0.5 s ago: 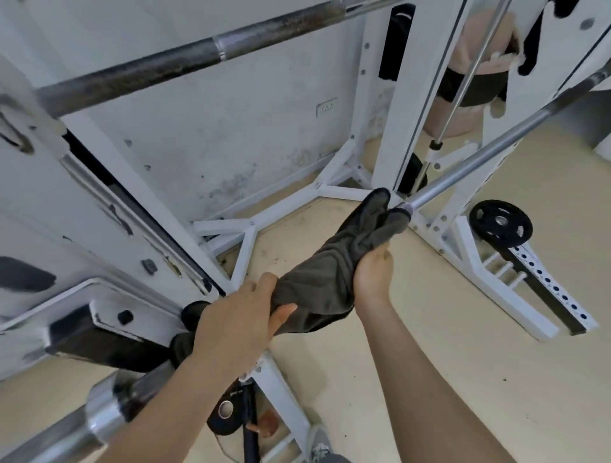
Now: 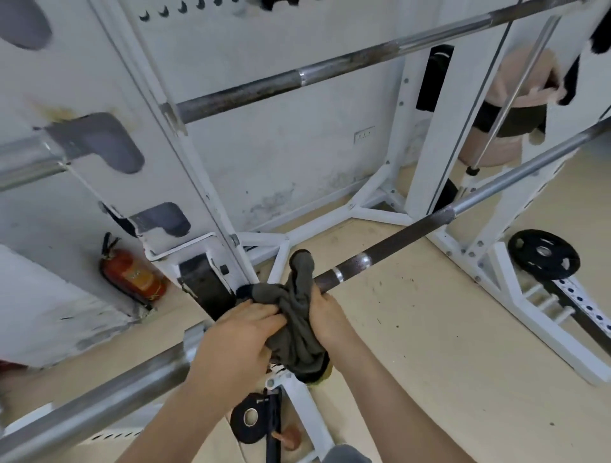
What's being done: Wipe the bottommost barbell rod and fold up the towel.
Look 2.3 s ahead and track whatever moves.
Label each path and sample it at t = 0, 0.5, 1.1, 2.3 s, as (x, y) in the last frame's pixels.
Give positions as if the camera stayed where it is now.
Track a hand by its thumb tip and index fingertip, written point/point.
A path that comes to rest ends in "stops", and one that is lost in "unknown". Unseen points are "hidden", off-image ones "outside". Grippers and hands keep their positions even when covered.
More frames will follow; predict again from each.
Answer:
dark gray towel: (294, 320) (12, 436) outside outside
left hand: (268, 340)/(290, 324) outside/(96, 422) outside outside
right hand: (306, 277)/(293, 303) outside outside outside

